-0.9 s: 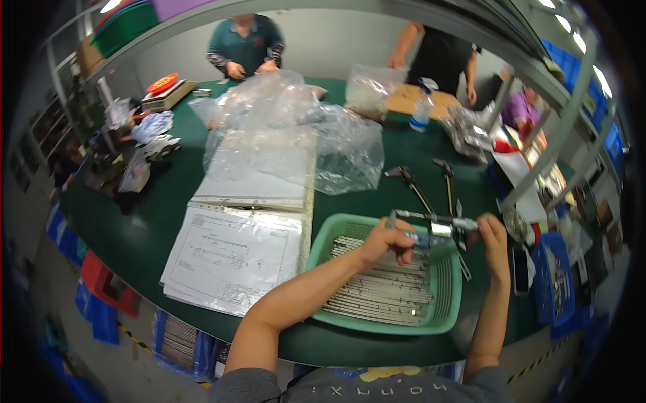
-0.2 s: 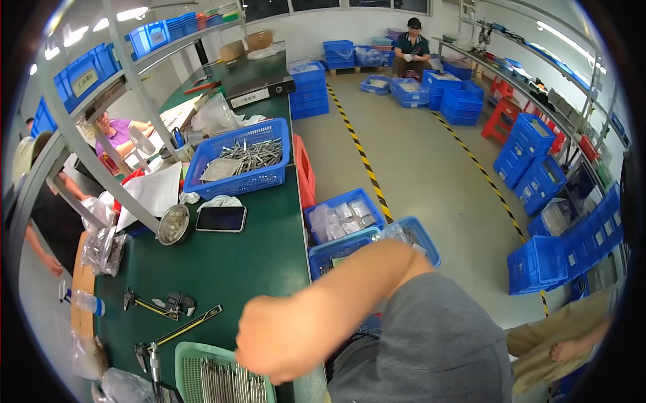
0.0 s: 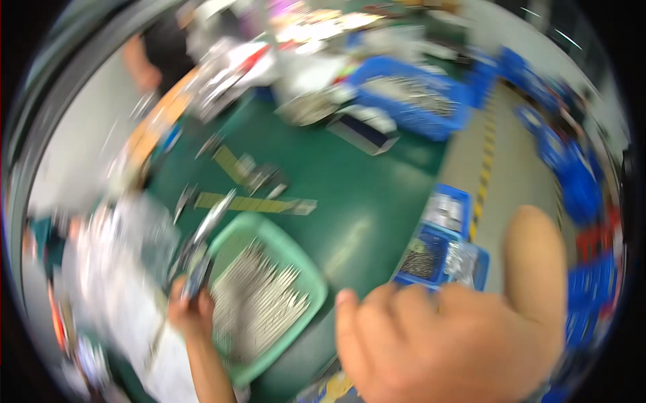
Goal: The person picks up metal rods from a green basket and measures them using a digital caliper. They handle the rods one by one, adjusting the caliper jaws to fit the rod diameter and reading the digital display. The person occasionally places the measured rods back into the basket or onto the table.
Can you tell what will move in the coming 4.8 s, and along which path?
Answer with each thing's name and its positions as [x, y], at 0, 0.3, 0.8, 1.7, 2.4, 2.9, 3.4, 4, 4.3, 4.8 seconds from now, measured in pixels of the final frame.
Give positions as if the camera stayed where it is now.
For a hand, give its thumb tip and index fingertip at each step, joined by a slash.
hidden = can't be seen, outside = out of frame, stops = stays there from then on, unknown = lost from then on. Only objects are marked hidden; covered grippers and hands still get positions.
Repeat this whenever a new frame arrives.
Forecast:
black and silver digital micrometer: [197, 257] [182, 274] [168, 250] [223, 243] [210, 238] [221, 244] [221, 246] [222, 249] [225, 245] [226, 245]
thin steel rod: hidden hidden hidden hidden [167, 276] [178, 277] [185, 277] [190, 277] stops
left hand: [180, 296]/[190, 281] [172, 321]/[190, 299] [181, 292]/[207, 280] [213, 301]/[210, 297] [177, 280]/[190, 279] [187, 281]/[197, 278] [192, 280]/[203, 279] [196, 278]/[208, 284] stops
right hand: [362, 376]/[371, 358] outside [170, 245]/[162, 243] [223, 212]/[203, 240] [218, 182]/[204, 251] [227, 191]/[210, 258] [229, 190]/[212, 259] [231, 191]/[209, 262] [235, 190]/[214, 259] [235, 189]/[213, 260]

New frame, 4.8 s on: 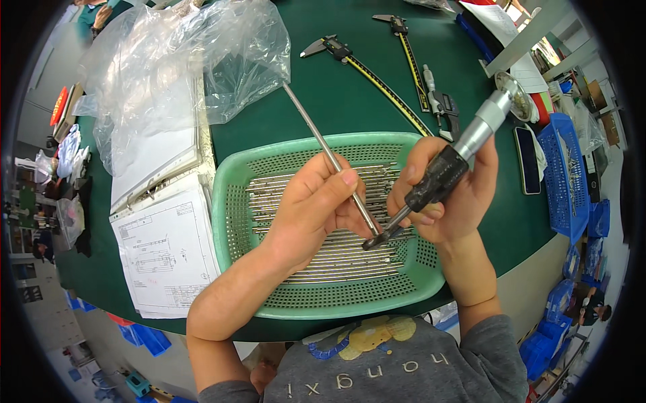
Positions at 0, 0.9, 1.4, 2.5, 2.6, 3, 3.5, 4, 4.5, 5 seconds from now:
black and silver digital micrometer: [441, 173] [441, 181] [443, 184] [433, 175] [434, 174] [432, 172] [422, 167] [405, 170] [419, 166] [411, 166]
thin steel rod: [332, 159] [335, 160] [337, 160] [337, 163] [337, 164] [336, 166] [331, 165] [318, 160] [322, 161] [312, 159]
left hand: [349, 166]/[351, 180] [354, 172]/[352, 184] [355, 171]/[354, 185] [353, 173]/[356, 183] [354, 172]/[355, 183] [347, 171]/[351, 184] [337, 163]/[340, 181] [327, 165]/[344, 162] [332, 165]/[334, 173] [326, 167]/[329, 177]
right hand: [497, 131]/[418, 179] [501, 133]/[414, 181] [499, 149]/[415, 184] [491, 129]/[412, 180] [493, 126]/[410, 177] [491, 127]/[408, 179] [468, 120]/[399, 169] [435, 144]/[382, 155] [468, 150]/[394, 143] [452, 145]/[396, 145]

